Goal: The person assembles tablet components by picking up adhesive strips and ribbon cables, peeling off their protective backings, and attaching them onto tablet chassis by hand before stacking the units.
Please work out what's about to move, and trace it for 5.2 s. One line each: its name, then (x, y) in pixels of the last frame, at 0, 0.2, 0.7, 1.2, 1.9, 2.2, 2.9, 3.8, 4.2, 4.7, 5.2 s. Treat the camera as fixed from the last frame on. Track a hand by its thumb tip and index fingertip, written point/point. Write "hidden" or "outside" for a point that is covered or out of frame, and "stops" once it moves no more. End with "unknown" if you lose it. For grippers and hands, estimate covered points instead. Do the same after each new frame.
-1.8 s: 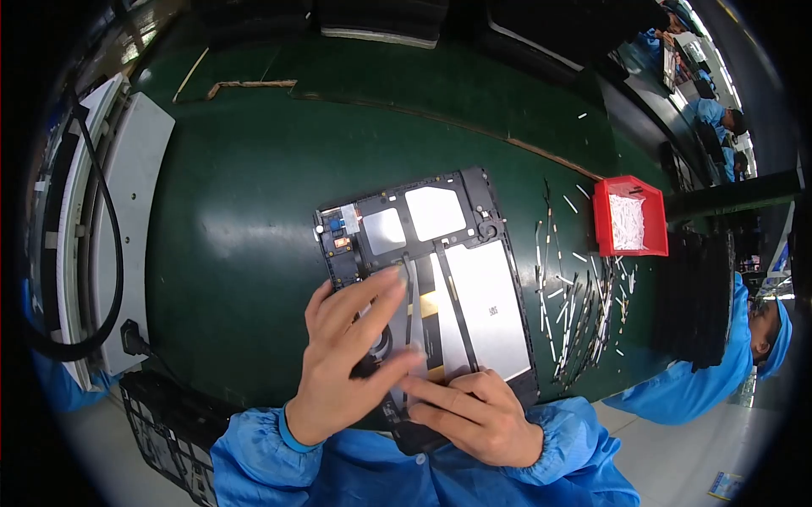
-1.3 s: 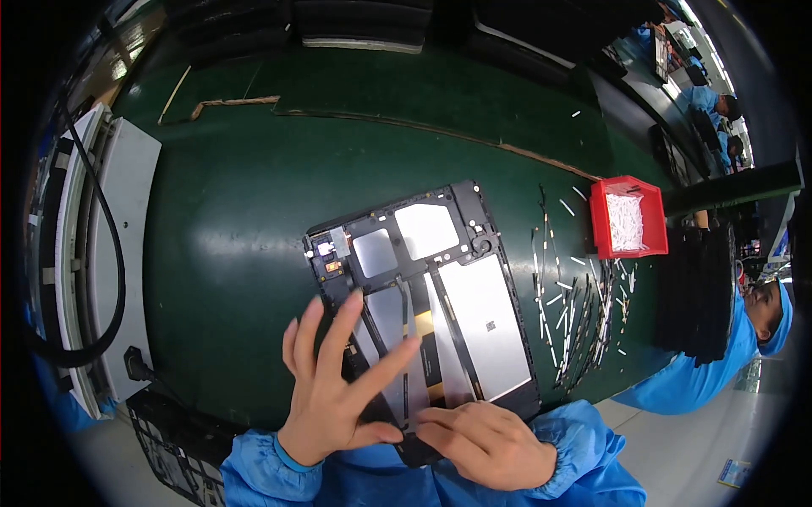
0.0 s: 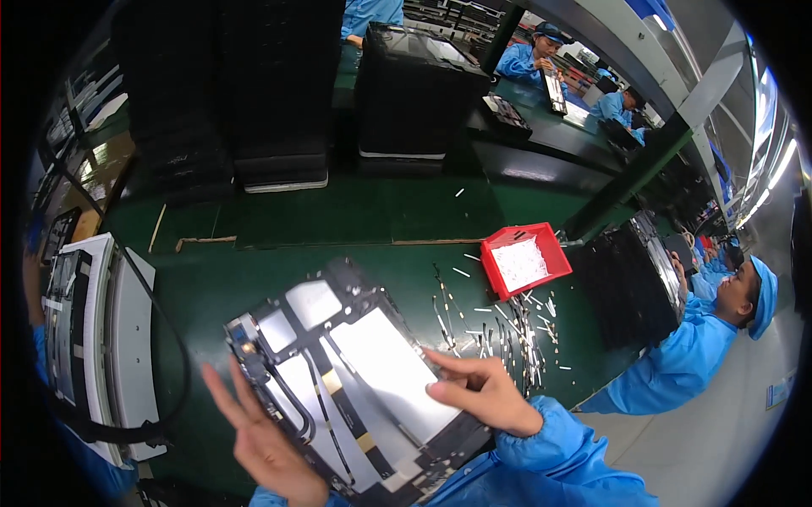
black tablet chassis: (355, 380) (433, 294) (449, 29) (441, 41) hidden hidden hidden hidden hidden hidden hidden
thin black ribbon cable: hidden hidden hidden hidden hidden (493, 352) (475, 426) (373, 391) (375, 390) (358, 397) (352, 402)
small black pry tool: hidden hidden hidden hidden (504, 382) (500, 373) (506, 454) (385, 446) (386, 447) (383, 452) (381, 453)
left hand: (232, 424)/(219, 356) (212, 350)/(214, 299) (257, 314)/(251, 290) (272, 313)/(257, 290) (253, 330)/(247, 304) (326, 425)/(311, 388) (471, 480)/(472, 479) (362, 493)/(358, 461) (366, 488)/(374, 475) (360, 471)/(355, 460) (366, 458)/(357, 452)
right hand: (435, 388)/(426, 348) (531, 269)/(495, 248) (500, 28)/(492, 30) (495, 51)/(489, 62) (495, 385)/(510, 379) (501, 377)/(507, 374) (480, 464)/(472, 459) (388, 450)/(386, 441) (389, 451)/(384, 441) (388, 456)/(383, 446) (386, 457)/(380, 447)

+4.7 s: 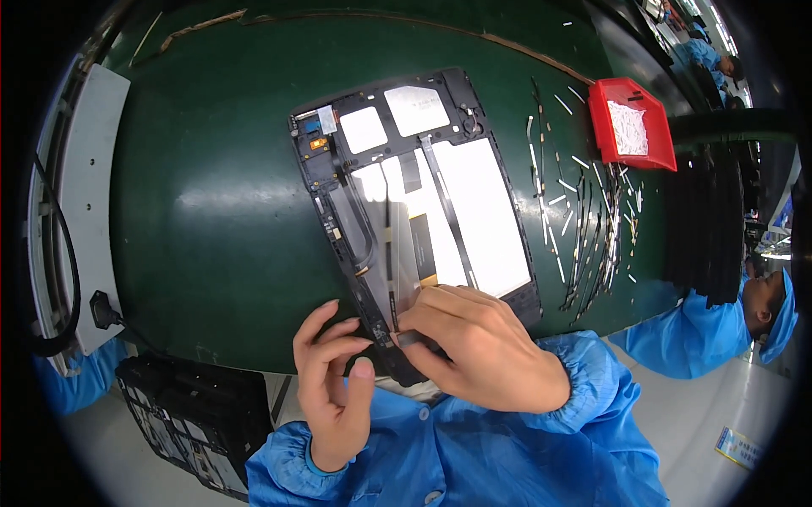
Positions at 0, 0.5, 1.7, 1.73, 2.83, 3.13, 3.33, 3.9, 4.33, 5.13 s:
thin black ribbon cable: (388, 241) (374, 248) (392, 359) (396, 359) (386, 304) (372, 300) (370, 297) (397, 285) (393, 273) (393, 220)
small black pry tool: (410, 338) (406, 339) (448, 366) (450, 368) hidden hidden hidden hidden hidden hidden
left hand: (369, 361)/(365, 344) (381, 342)/(370, 332) (384, 380)/(379, 361) (386, 380)/(381, 360) (378, 306)/(373, 295) (379, 305)/(368, 296) (378, 300)/(370, 292) (400, 270)/(399, 258) (398, 258)/(396, 252) (420, 382)/(397, 272)
right hand: (415, 344)/(411, 328) (412, 346)/(407, 329) (405, 378)/(392, 358) (407, 374)/(394, 353) (459, 346)/(440, 319) (431, 357)/(416, 332) (433, 353)/(413, 327) (431, 356)/(409, 332) (431, 353)/(407, 335) (424, 356)/(411, 336)

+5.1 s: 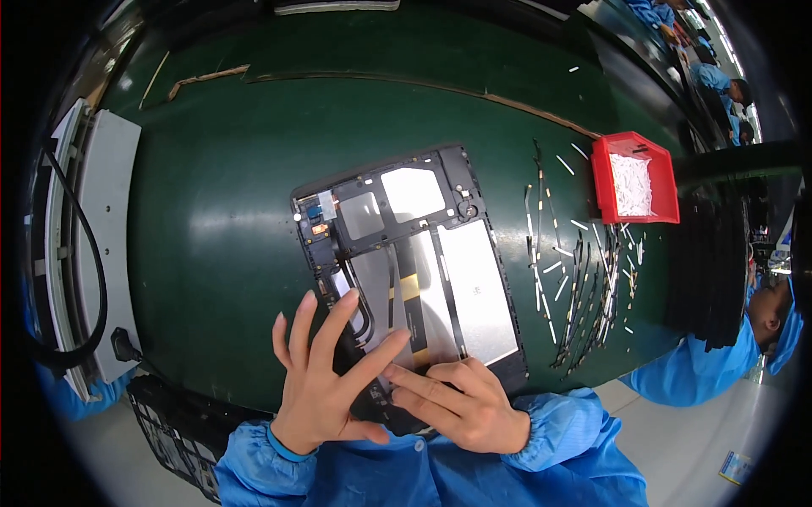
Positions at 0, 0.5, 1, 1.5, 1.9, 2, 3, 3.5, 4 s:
black tablet chassis: (410, 281) (410, 281) (410, 281) (413, 295) (425, 287) (468, 260) hidden hidden hidden
thin black ribbon cable: (391, 302) (393, 314) (390, 327) (390, 327) (390, 327) hidden hidden hidden hidden
left hand: (409, 437)/(396, 337) (401, 339)/(389, 286) (379, 295)/(360, 232) (346, 292)/(285, 228) (303, 313)/(259, 224) (283, 304)/(243, 182) (393, 157)/(347, 98) (377, 161)/(365, 121) (687, 346)/(684, 320)
right hand: (418, 409)/(406, 393) (399, 428)/(399, 367) (396, 433)/(396, 380) (477, 331)/(512, 284) (511, 341)/(521, 266) (577, 320)/(582, 235) unknown

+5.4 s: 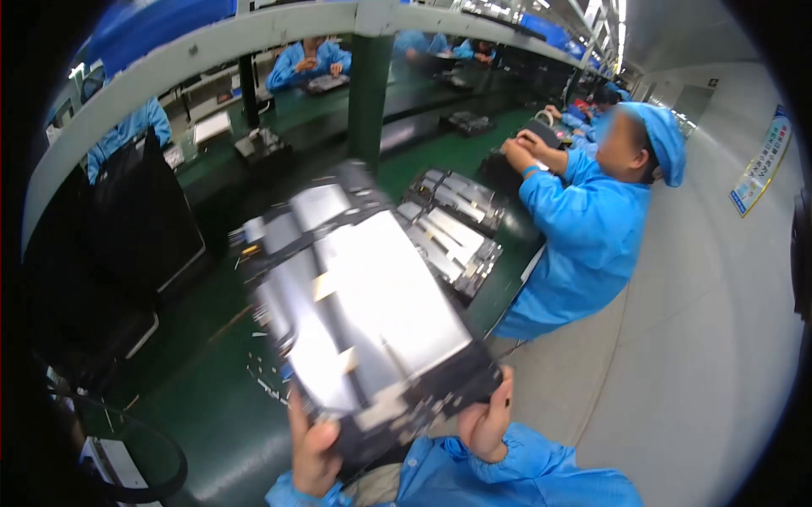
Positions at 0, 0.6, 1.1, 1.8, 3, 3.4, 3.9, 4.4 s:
black tablet chassis: (362, 304) (232, 437) stops
stack of tablet chassis: (368, 323) (240, 445) stops
thin black ribbon cable: hidden hidden (332, 348) (321, 401) (286, 474) (249, 431) (241, 446) (234, 452)
small black pry tool: hidden hidden (362, 354) hidden (294, 492) (263, 487) (261, 496) (261, 498)
left hand: (327, 423)/(306, 367) outside/(236, 493) outside/(203, 499) (297, 489)/(268, 470) outside outside outside outside
right hand: (512, 383)/(483, 355) (340, 418)/(327, 419) (355, 358)/(361, 351) (321, 418)/(322, 413) outside/(276, 501) (261, 495)/(252, 487) (267, 501)/(255, 491) (267, 503)/(255, 492)

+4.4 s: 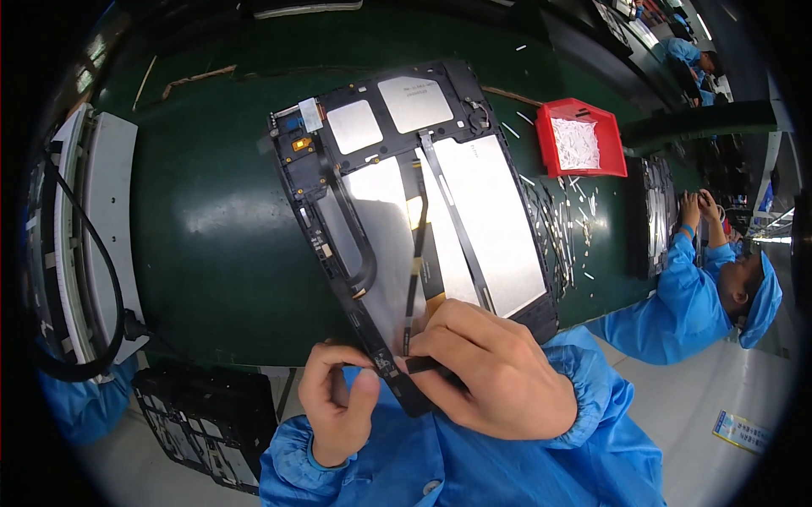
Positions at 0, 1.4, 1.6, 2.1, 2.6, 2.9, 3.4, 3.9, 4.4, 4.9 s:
thin black ribbon cable: (417, 260) (382, 401) (405, 407) (398, 364) (381, 337) (370, 334) (403, 302) (397, 291) (394, 246) (395, 252)
small black pry tool: (421, 364) (447, 431) (463, 413) hidden hidden hidden hidden hidden hidden hidden
white backing strip: hidden (379, 403) (402, 412) (647, 152) hidden hidden hidden hidden hidden hidden
left hand: (374, 372)/(362, 359) (377, 413)/(370, 395) (397, 420)/(386, 398) (405, 395)/(395, 385) (392, 337)/(374, 326) (384, 332)/(372, 325) (401, 285)/(402, 274) (399, 274)/(395, 267) (382, 360)/(382, 278) (382, 374)/(379, 236)
right hand: (423, 374)/(422, 352) (410, 417)/(400, 392) (423, 416)/(404, 397) (652, 181)/(652, 166) (459, 390)/(446, 372) (438, 377)/(425, 357) (438, 378)/(417, 362) (442, 384)/(418, 357) (427, 387)/(419, 354) (406, 432)/(401, 342)

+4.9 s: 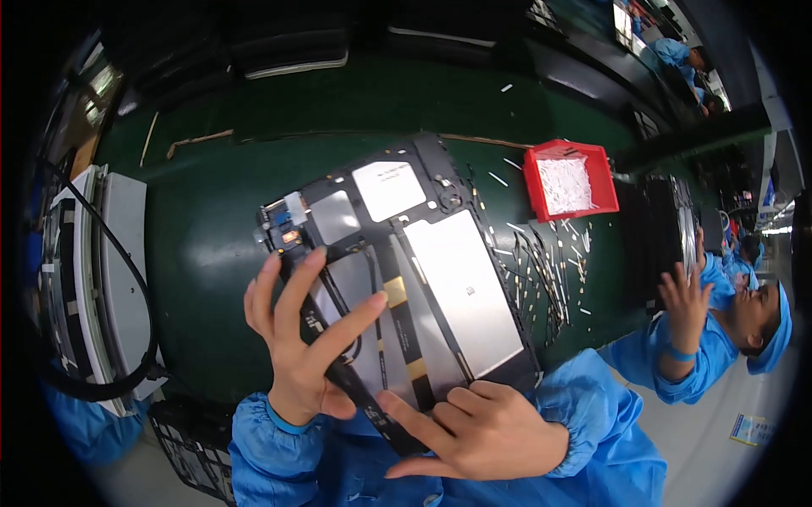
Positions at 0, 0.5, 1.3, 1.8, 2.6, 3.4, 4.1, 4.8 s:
black tablet chassis: (403, 289) (403, 289) (635, 12) outside hidden hidden hidden hidden
thin black ribbon cable: hidden hidden hidden hidden (513, 260) (551, 331) (435, 320) (397, 325)
small black pry tool: hidden hidden hidden hidden (519, 279) (585, 330) (414, 396) (407, 398)
left hand: (366, 424)/(367, 302) (259, 402)/(249, 322) (327, 410)/(286, 288) (236, 403)/(199, 358) (346, 423)/(304, 373) (398, 458)/(385, 410) (370, 405)/(363, 396) (376, 402)/(363, 394)
right hand: (397, 466)/(389, 392) (407, 443)/(425, 361) (715, 79)/(683, 51) outside (521, 284)/(522, 271) (566, 349)/(557, 344) (410, 402)/(414, 390) (409, 404)/(405, 389)

